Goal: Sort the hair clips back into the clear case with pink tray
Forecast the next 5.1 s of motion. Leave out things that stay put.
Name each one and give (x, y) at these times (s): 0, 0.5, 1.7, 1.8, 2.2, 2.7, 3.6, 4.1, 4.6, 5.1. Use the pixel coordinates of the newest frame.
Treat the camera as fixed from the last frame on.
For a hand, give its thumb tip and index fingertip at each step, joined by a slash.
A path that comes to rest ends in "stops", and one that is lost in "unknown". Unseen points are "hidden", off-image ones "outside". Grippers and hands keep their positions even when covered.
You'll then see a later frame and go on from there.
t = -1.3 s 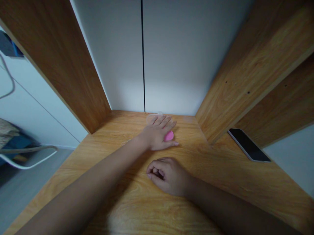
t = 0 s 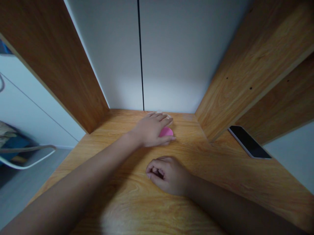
left hand: (173, 138)/(172, 120) (130, 138)/(131, 135) (129, 143)/(133, 140) (128, 143)/(132, 140) (128, 143)/(129, 142) (128, 141)/(129, 140) (129, 144)/(134, 141) (128, 145)/(129, 144) (127, 145)/(132, 141) (132, 146)/(133, 145)

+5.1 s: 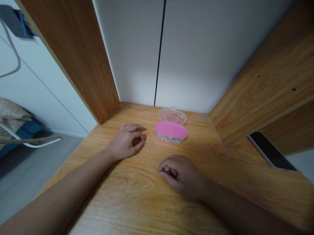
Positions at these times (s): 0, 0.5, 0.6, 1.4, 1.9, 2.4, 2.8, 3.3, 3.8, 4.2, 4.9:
left hand: (143, 142)/(145, 140) (145, 141)/(145, 141) (146, 142)/(145, 141) (139, 146)/(142, 144) (142, 143)/(143, 144) (137, 138)/(138, 138) (139, 138)/(139, 138) (138, 141)/(139, 139) (137, 141)/(138, 140) (138, 139)/(139, 138) (142, 139)/(143, 139)

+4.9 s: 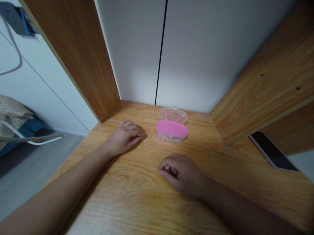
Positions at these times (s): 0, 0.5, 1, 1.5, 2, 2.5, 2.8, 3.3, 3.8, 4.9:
small black hair rings: (143, 137) (140, 139) (140, 140) (142, 141) (141, 139) (147, 131) (162, 124) stops
left hand: (142, 138)/(144, 138) (142, 141)/(141, 138) (139, 142)/(140, 140) (141, 141)/(142, 142) (141, 138)/(145, 139) (147, 130)/(148, 131) (163, 122)/(163, 126) (164, 120)/(162, 124) (163, 121)/(161, 124) (139, 135)/(141, 132)

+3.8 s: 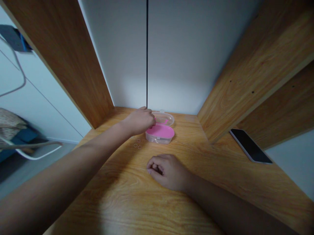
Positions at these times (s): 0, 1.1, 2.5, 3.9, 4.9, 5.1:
left hand: (151, 124)/(149, 127) (130, 138)/(133, 135) (128, 137)/(128, 138) (128, 141)/(128, 141) (130, 139)/(132, 137) (129, 138)/(132, 137)

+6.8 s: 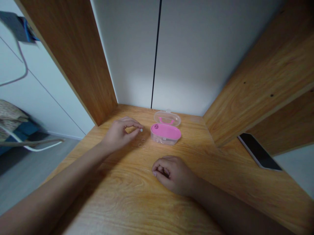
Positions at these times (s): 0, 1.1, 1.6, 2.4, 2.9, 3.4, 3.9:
small pale hair ring: (141, 130) hidden hidden (167, 125) (165, 126) stops
left hand: (140, 129)/(143, 130) (166, 123)/(166, 125) (166, 123)/(166, 125) (166, 124)/(166, 127) (165, 124)/(166, 127) (143, 133)/(144, 131) (138, 147)/(139, 143)

